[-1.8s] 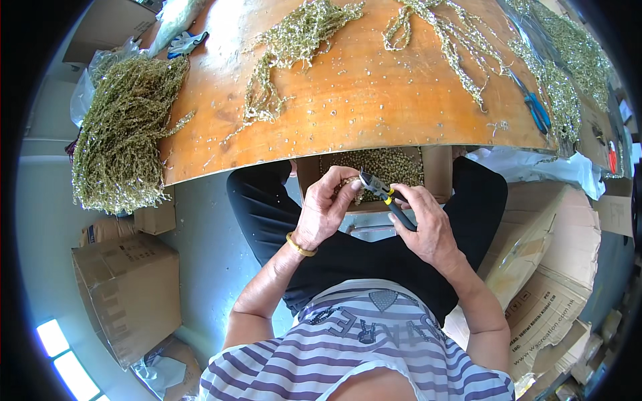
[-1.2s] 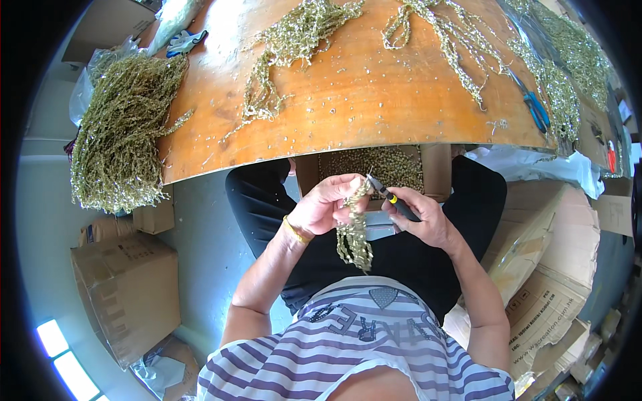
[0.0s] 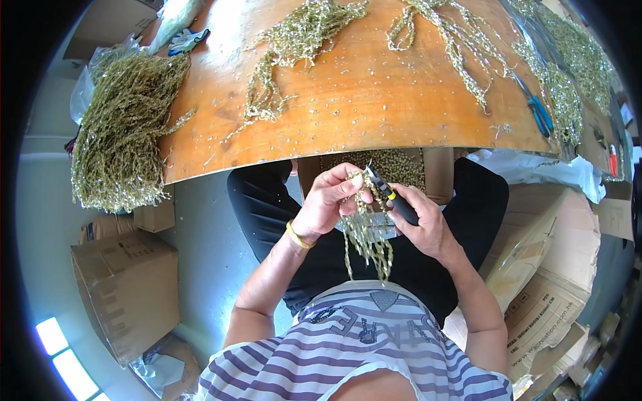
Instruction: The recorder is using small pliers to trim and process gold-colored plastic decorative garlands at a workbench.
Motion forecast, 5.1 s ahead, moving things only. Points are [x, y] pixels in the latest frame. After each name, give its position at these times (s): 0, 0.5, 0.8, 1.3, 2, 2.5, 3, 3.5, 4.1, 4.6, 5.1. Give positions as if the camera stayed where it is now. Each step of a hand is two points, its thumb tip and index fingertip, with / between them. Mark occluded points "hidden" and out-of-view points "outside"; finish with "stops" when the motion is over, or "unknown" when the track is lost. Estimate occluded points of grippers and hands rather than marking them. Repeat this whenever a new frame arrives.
gold garland bunch: [365, 223] [360, 191] [355, 181] [354, 183] [354, 182] [358, 176] [357, 180] [358, 188] [365, 184] [356, 181] [358, 191]
left hand: [356, 178]/[362, 181] [363, 179]/[365, 176] [361, 181]/[362, 173] [360, 181]/[362, 176] [357, 183]/[360, 178] [353, 177]/[357, 166] [361, 187]/[363, 167] [358, 166]/[361, 165] [357, 181]/[366, 157] [348, 183]/[353, 175] [351, 179]/[355, 179]
right hand: [393, 216]/[392, 186] [396, 214]/[397, 186] [397, 217]/[399, 188] [395, 219]/[400, 188] [391, 225]/[377, 211] [387, 222]/[396, 190] [393, 217]/[398, 189] [397, 215]/[401, 187] [392, 222]/[386, 199] [404, 216]/[402, 186] [391, 206]/[396, 175]

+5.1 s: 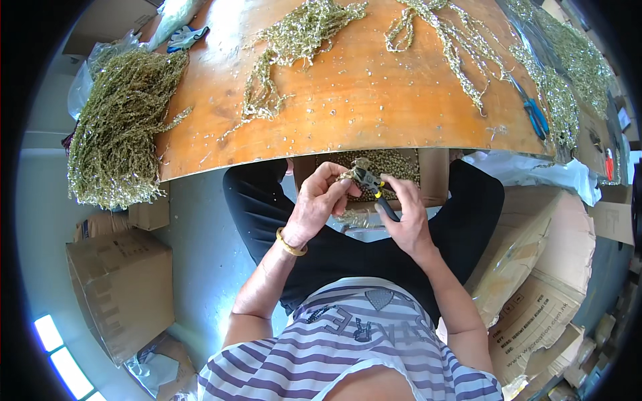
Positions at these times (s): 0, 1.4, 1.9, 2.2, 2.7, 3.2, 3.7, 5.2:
black and yellow cutting pliers: [378, 191] [378, 163] [387, 163] [374, 176] [406, 165] [418, 166] [380, 184] [417, 178]
gold garland bunch: [353, 190] [362, 192] [371, 192] [379, 210] [375, 192] [364, 197] [328, 198] [333, 186]
left hand: [347, 178]/[350, 179] [357, 185]/[360, 179] [358, 189]/[361, 181] [362, 204]/[366, 196] [361, 205]/[366, 200] [357, 205]/[362, 199] [304, 170]/[319, 162] [336, 178]/[349, 150]
right hand: [386, 206]/[392, 175] [368, 184]/[374, 157] [375, 184]/[375, 157] [374, 196]/[369, 174] [394, 184]/[395, 163] [405, 183]/[405, 162] [364, 201]/[370, 178] [393, 191]/[408, 154]

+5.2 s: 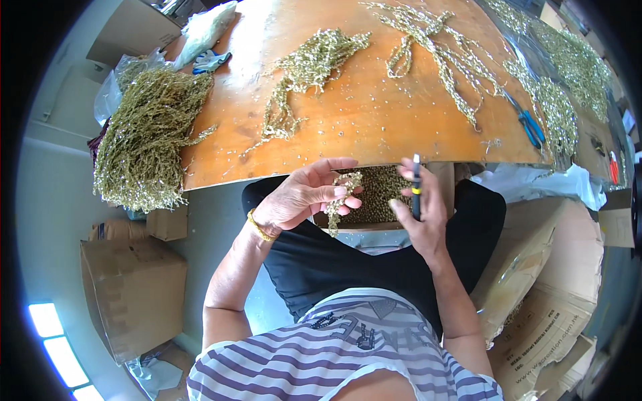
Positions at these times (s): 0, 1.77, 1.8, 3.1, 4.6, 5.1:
black and yellow cutting pliers: [416, 190] [378, 190] [378, 201] [472, 186] [477, 187] [469, 187]
gold garland bunch: [341, 196] [351, 205] [354, 208] [371, 203] [387, 193] [402, 202]
left hand: [342, 188]/[356, 165] [353, 203]/[354, 211] [352, 205]/[352, 214] [345, 193]/[353, 209] [350, 192]/[353, 191] [348, 214]/[353, 204]
right hand: [395, 202]/[408, 168] [373, 218]/[367, 198] [372, 229]/[366, 209] [462, 203]/[455, 186] [466, 203]/[460, 184] [455, 200]/[452, 188]

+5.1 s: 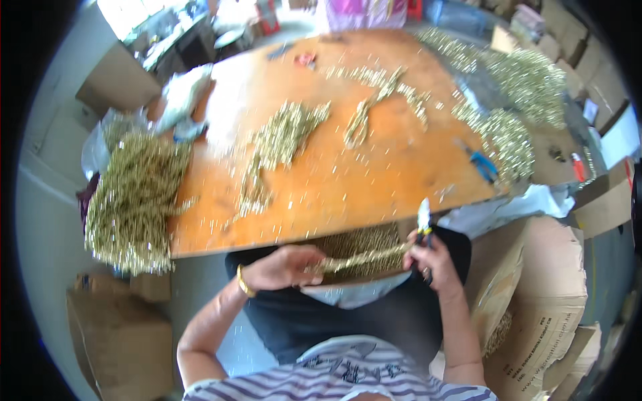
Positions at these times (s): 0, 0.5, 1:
black and yellow cutting pliers: [424, 234] [417, 131] [471, 193]
gold garland bunch: [359, 260] [378, 114] [385, 93]
left hand: [318, 275]/[323, 265] [339, 94]/[347, 89] [322, 176]/[325, 170]
right hand: [413, 248]/[410, 238] [406, 142]/[406, 140] [459, 193]/[458, 184]

